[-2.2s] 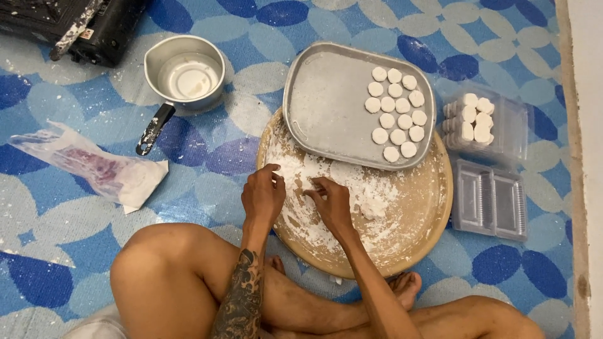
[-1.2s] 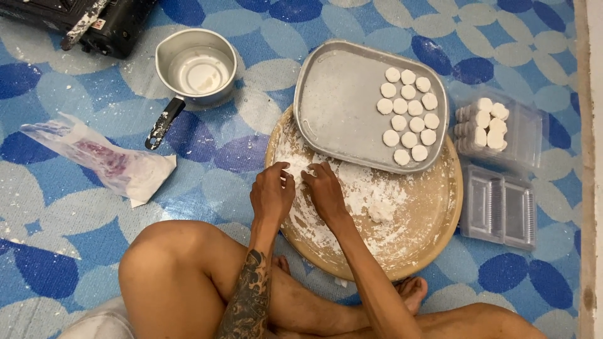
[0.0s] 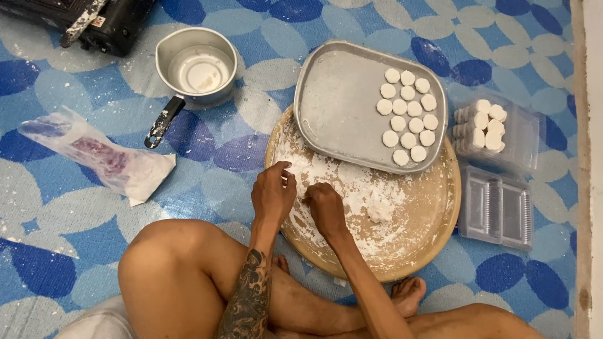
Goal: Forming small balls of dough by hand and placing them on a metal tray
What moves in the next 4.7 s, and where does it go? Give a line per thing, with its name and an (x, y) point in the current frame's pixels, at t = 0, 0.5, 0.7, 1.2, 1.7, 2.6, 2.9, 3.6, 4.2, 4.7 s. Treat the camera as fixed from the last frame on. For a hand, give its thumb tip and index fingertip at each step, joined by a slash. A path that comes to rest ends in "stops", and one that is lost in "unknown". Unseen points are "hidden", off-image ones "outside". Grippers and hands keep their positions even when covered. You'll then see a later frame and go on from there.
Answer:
small white dough ball: hidden hidden hidden hidden hidden (320, 208) (326, 207) (329, 196) (326, 206) (332, 208)
left hand: (288, 178)/(289, 166) (288, 178)/(289, 166) (288, 177)/(288, 166) (292, 179)/(294, 168) (301, 193)/(302, 181) (300, 189)/(300, 177) (294, 183)/(294, 171) (301, 190)/(304, 180) (315, 207)/(318, 197) (323, 208)/(326, 202)
right hand: (305, 203)/(306, 197) (303, 193)/(306, 179) (304, 196)/(304, 185) (321, 210)/(323, 200) (309, 221)/(319, 201) (313, 218)/(317, 205) (316, 210)/(321, 202) (325, 199)/(328, 190) (326, 216)/(330, 206) (329, 218)/(333, 205)

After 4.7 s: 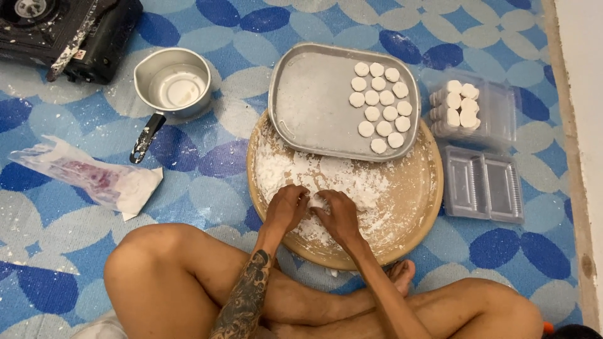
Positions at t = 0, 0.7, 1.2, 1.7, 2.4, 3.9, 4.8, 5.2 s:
small white dough ball: (316, 201) (336, 190) stops
left hand: (305, 201)/(308, 195) (334, 196)/(330, 183) (335, 192)/(335, 180) (337, 194)/(337, 181) (335, 191)/(335, 182) (331, 190)/(333, 183) (336, 195)/(336, 181) (334, 195)/(335, 182)
right hand: (314, 211)/(317, 198) (340, 198)/(344, 188) (339, 193)/(343, 188) (337, 198)/(343, 184) (337, 196)/(341, 187) (338, 194)/(334, 187) (338, 196)/(339, 191) (337, 198)/(342, 189)

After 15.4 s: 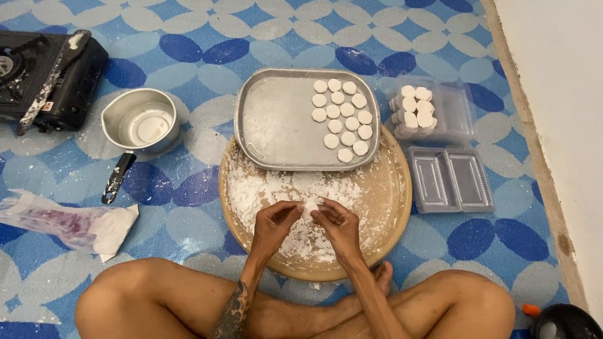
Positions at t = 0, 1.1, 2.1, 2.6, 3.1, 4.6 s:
small white dough ball: (310, 205) (304, 207) (308, 206) (306, 209) (266, 197) (302, 204)
left hand: (303, 209)/(304, 205) (303, 211)/(302, 200) (302, 210)/(302, 204) (299, 208)/(298, 194) (215, 186)/(215, 177) (299, 209)/(297, 199)
right hand: (311, 213)/(318, 200) (306, 216)/(313, 205) (309, 216)/(314, 205) (303, 217)/(307, 205) (266, 202)/(270, 194) (304, 209)/(306, 202)

